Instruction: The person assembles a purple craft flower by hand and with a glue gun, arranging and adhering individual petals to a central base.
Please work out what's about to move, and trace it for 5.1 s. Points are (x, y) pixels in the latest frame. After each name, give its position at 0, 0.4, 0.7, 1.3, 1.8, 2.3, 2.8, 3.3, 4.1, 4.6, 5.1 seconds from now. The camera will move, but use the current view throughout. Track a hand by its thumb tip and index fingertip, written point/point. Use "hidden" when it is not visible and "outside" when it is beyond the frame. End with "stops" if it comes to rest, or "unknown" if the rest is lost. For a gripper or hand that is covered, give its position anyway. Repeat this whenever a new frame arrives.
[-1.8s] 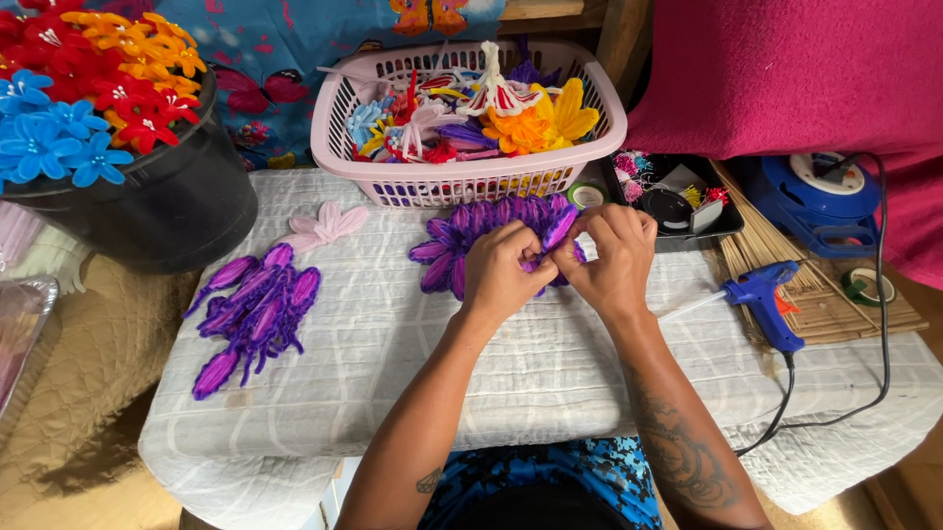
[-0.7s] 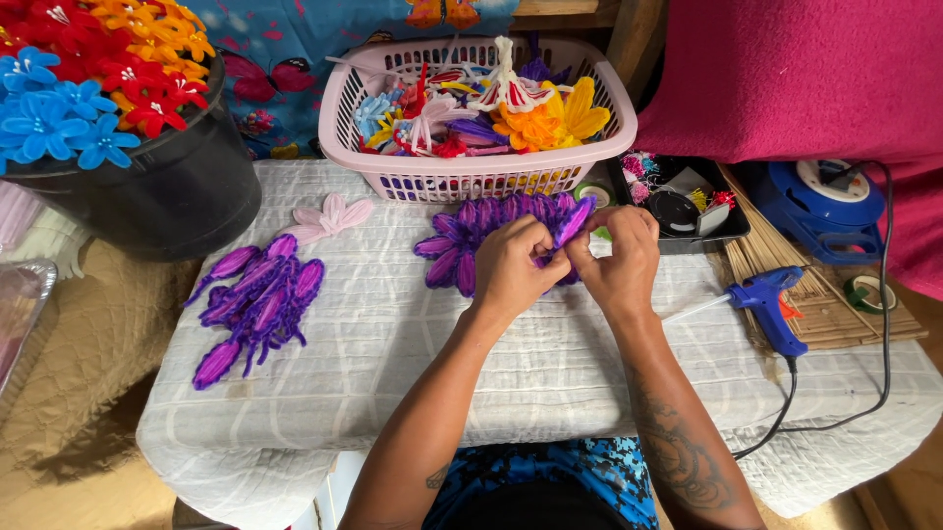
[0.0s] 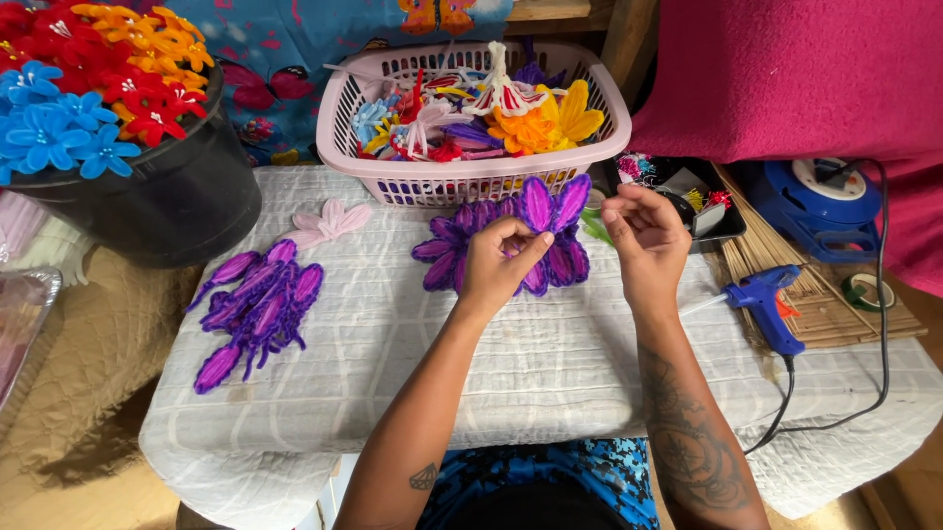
purple two-petal pipe-cleaner piece: (554, 211) (557, 208) (560, 205) (558, 222) (562, 234) (561, 230) (560, 229) (557, 229) (569, 222) (568, 217) (552, 215)
left hand: (553, 239)/(543, 241) (556, 238)/(545, 242) (555, 237)/(548, 242) (568, 247)/(554, 246) (565, 255)/(546, 250) (556, 255)/(550, 262) (556, 251)/(551, 252) (562, 245)/(557, 247) (559, 249)/(553, 246) (555, 240)/(549, 240) (549, 235)/(541, 223)
right hand: (607, 208)/(619, 191) (615, 204)/(604, 201) (607, 207)/(604, 200) (565, 235)/(571, 240) (562, 236)/(567, 243) (565, 232)/(566, 244) (562, 235)/(560, 239) (568, 238)/(563, 242) (562, 237)/(566, 241) (565, 235)/(565, 235) (592, 229)/(594, 212)

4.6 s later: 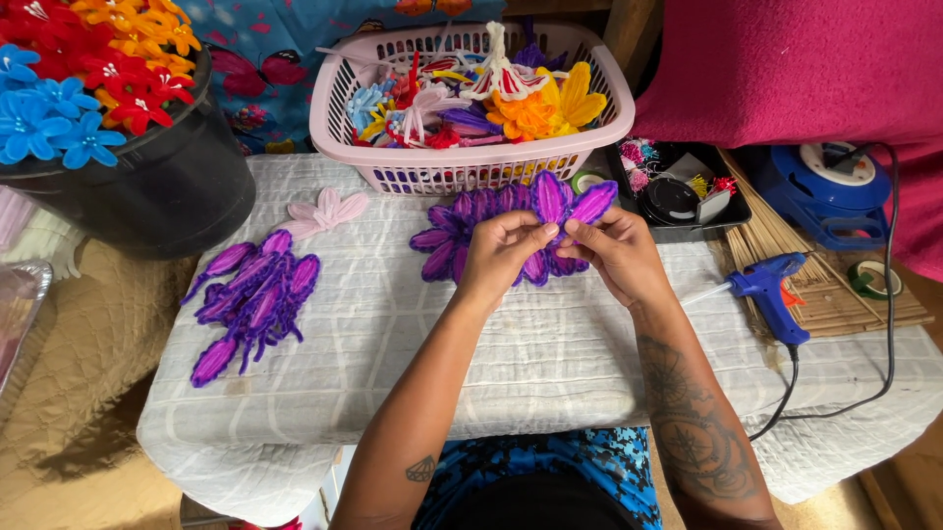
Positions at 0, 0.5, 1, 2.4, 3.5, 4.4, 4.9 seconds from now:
purple two-petal pipe-cleaner piece: (570, 205) (553, 202) (550, 204) (577, 218) (585, 227) stops
blue hot glue gun: (768, 286) (768, 286) (769, 282) (661, 279) (642, 279) stops
left hand: (556, 228)/(551, 228) (550, 223)/(542, 210) (552, 228)/(545, 209) (568, 238)/(566, 230) (570, 248)/(565, 248) (569, 245)/(555, 251) (568, 244)/(554, 248)
right hand: (567, 223)/(567, 223) (595, 217)/(597, 199) (762, 315)/(810, 297) (641, 294)/(644, 297) (623, 291)/(640, 311) (621, 294)/(636, 310) (626, 299)/(636, 312)

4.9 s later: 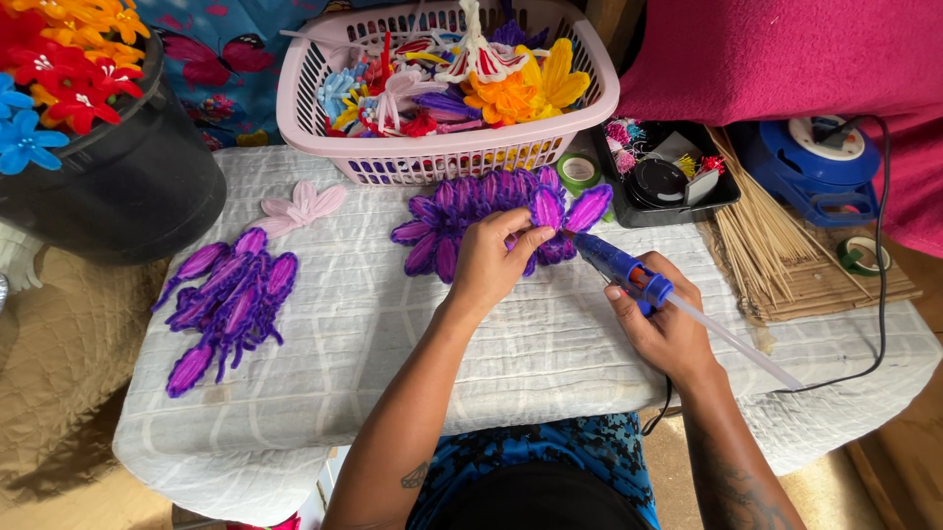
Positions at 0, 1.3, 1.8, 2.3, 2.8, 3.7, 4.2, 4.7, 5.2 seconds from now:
left hand: (552, 232)/(538, 236) (553, 231)/(545, 226) (554, 231)/(545, 228) (555, 231)/(546, 228) (555, 231)/(548, 226) (553, 233)/(546, 225) (554, 233)/(548, 221) stops
right hand: (613, 287)/(623, 299) (610, 288)/(636, 308) (610, 288)/(637, 309) (610, 288)/(637, 310) (612, 286)/(639, 307) (617, 285)/(640, 306) (613, 285)/(639, 305) (617, 280)/(645, 305) (619, 281)/(647, 306)

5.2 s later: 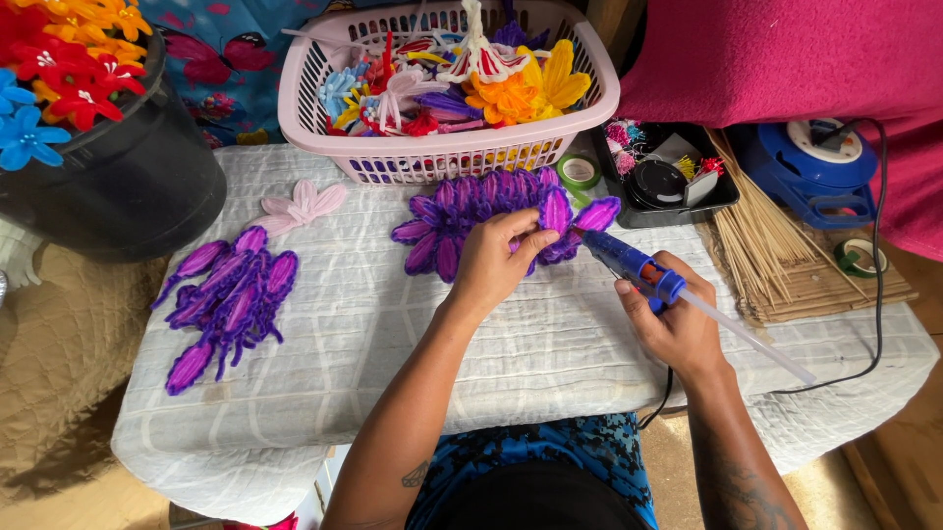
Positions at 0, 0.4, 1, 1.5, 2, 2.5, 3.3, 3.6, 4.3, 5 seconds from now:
purple two-petal pipe-cleaner piece: (576, 216) (577, 217) (577, 217) (574, 217) (571, 212) (571, 214) (574, 225) (588, 246) (574, 211) (573, 209)
blue hot glue gun: (635, 268) (637, 267) (640, 265) (632, 276) (617, 279) (614, 278) (773, 259) (766, 253) stops
left hand: (560, 234)/(549, 218) (561, 235)/(549, 218) (559, 236)/(548, 218) (553, 228)/(543, 230) (557, 229)/(547, 225) (557, 227)/(549, 222) (561, 234)/(564, 220) (566, 249)/(577, 239) (556, 228)/(545, 221) (556, 224)/(542, 226)
right hand: (620, 281)/(648, 305) (621, 280)/(649, 305) (625, 279)/(652, 302) (615, 291)/(633, 302) (606, 292)/(622, 301) (603, 292)/(623, 300) (756, 281)/(798, 260) (736, 259)/(769, 219) (580, 228)/(584, 221) (568, 221)/(572, 223)

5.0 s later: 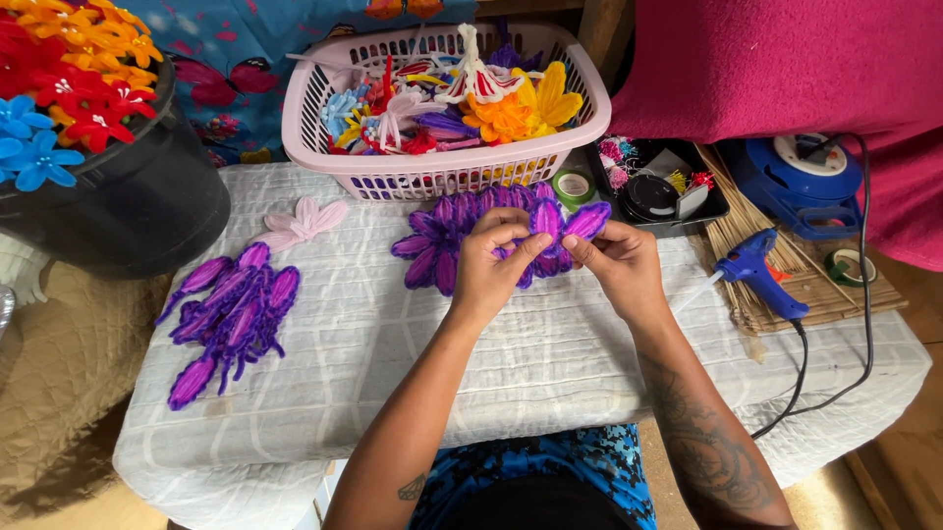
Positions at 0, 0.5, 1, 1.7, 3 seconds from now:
purple two-petal pipe-cleaner piece: (567, 224) (568, 224) (569, 224) (604, 208) (599, 248)
left hand: (551, 239)/(538, 241) (551, 241)/(541, 243) (554, 242)/(542, 246) (504, 211)/(512, 187) (506, 220)/(526, 215)
right hand: (563, 236)/(566, 237) (561, 237)/(566, 239) (561, 239)/(564, 241) (600, 219)/(600, 220) (609, 253)/(627, 253)

